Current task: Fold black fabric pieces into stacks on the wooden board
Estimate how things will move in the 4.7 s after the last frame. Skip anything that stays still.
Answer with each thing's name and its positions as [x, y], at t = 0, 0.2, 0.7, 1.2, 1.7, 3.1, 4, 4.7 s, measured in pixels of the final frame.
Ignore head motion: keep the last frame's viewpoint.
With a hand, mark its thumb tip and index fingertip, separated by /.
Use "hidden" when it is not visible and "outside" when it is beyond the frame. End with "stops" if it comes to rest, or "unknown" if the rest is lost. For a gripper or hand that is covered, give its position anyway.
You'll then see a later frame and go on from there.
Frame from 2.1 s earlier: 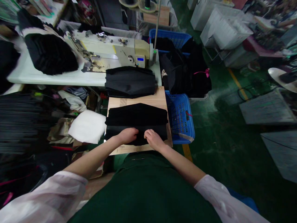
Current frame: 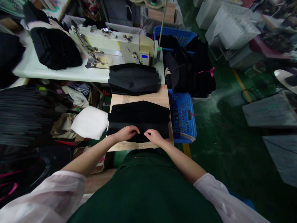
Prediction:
left hand: [136, 133]/[139, 134] [139, 134]/[139, 134] [139, 132]/[139, 134] [138, 110]/[142, 109] [141, 124]/[143, 122] [136, 125]/[140, 124] [138, 133]/[137, 136] [141, 135]/[139, 135]
right hand: [145, 134]/[144, 136] [144, 132]/[144, 135] [144, 136]/[142, 136] [142, 141]/[142, 141] [144, 135]/[143, 135] [143, 141]/[143, 138] [144, 138]/[143, 138] [145, 133]/[144, 134]

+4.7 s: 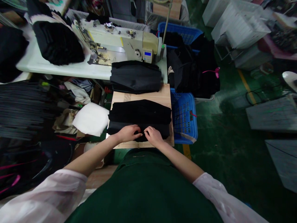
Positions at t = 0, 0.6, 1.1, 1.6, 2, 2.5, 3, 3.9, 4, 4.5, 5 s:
left hand: [141, 134]/[139, 134] [138, 129]/[138, 130] [137, 115]/[142, 112] [139, 128]/[139, 128] [138, 136]/[138, 136] [137, 130]/[138, 129] [137, 126]/[137, 125] [136, 125]/[137, 125] [134, 126]/[136, 126] [134, 114]/[133, 115] [134, 113]/[133, 112]
right hand: [145, 133]/[144, 133] [144, 138]/[142, 137] [143, 139]/[142, 138] [145, 136]/[143, 137] [145, 134]/[143, 134] [146, 134]/[145, 134] [144, 139]/[142, 138] [149, 127]/[146, 126] [149, 127]/[146, 126] [152, 117]/[153, 117] [144, 132]/[144, 131]

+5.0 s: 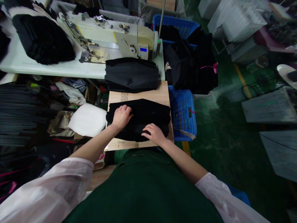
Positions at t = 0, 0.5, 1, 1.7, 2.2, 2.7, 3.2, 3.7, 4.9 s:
left hand: [132, 114]/[131, 113] [136, 139]/[137, 137] [139, 135]/[137, 136] [135, 132]/[136, 131] [137, 136]/[140, 137] [136, 139]/[139, 139] [137, 135]/[138, 136] [135, 134]/[142, 133] [139, 134]/[137, 136]
right hand: [143, 132]/[144, 131] [144, 138]/[142, 139] [144, 134]/[143, 134] [142, 138]/[142, 138] [143, 137]/[142, 139] [142, 140]/[142, 140] [144, 134]/[143, 134] [148, 140]/[144, 139] [143, 138]/[143, 138]

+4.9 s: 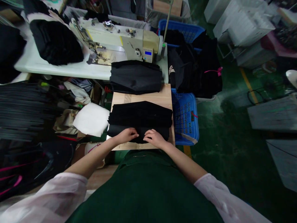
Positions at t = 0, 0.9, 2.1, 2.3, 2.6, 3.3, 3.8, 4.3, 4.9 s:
left hand: [141, 135]/[138, 137] [137, 134]/[138, 135] [136, 140]/[135, 140] [135, 142]/[136, 141] [134, 139]/[135, 139] [136, 138]/[137, 140] [136, 135]/[140, 135] [137, 134]/[141, 132] [141, 125]/[139, 125]
right hand: [144, 140]/[144, 140] [146, 136]/[145, 137] [143, 143]/[144, 143] [144, 144]/[145, 144] [144, 140]/[144, 141] [143, 138]/[142, 139] [149, 138]/[147, 138] [144, 144]/[141, 139] [144, 138]/[143, 139]

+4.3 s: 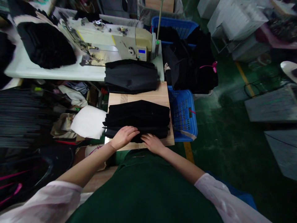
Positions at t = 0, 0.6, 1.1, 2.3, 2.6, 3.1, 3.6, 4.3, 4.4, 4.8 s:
left hand: [134, 133]/[139, 132] [138, 124]/[136, 125] [136, 136]/[135, 139] [137, 137]/[138, 138] [135, 134]/[139, 134] [136, 120]/[138, 119] [140, 128]/[138, 127] [137, 131]/[135, 134] [137, 131]/[135, 134] [132, 133]/[135, 133]
right hand: [143, 143]/[140, 139] [143, 137]/[141, 138] [144, 139]/[142, 139] [145, 136]/[143, 137] [143, 143]/[140, 140] [143, 141]/[142, 140] [144, 134]/[143, 135] [141, 142]/[140, 140] [141, 142]/[140, 140] [142, 135]/[141, 137]

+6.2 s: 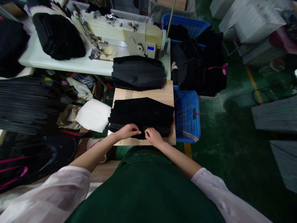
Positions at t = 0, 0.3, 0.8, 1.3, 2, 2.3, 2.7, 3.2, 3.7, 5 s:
left hand: [141, 131]/[139, 132] [138, 130]/[139, 131] [138, 130]/[139, 131] [136, 122]/[139, 122] [139, 120]/[140, 119] [139, 119]/[135, 123] [136, 136]/[138, 135] [138, 133]/[138, 135] [138, 128]/[139, 129] [138, 133]/[139, 136]

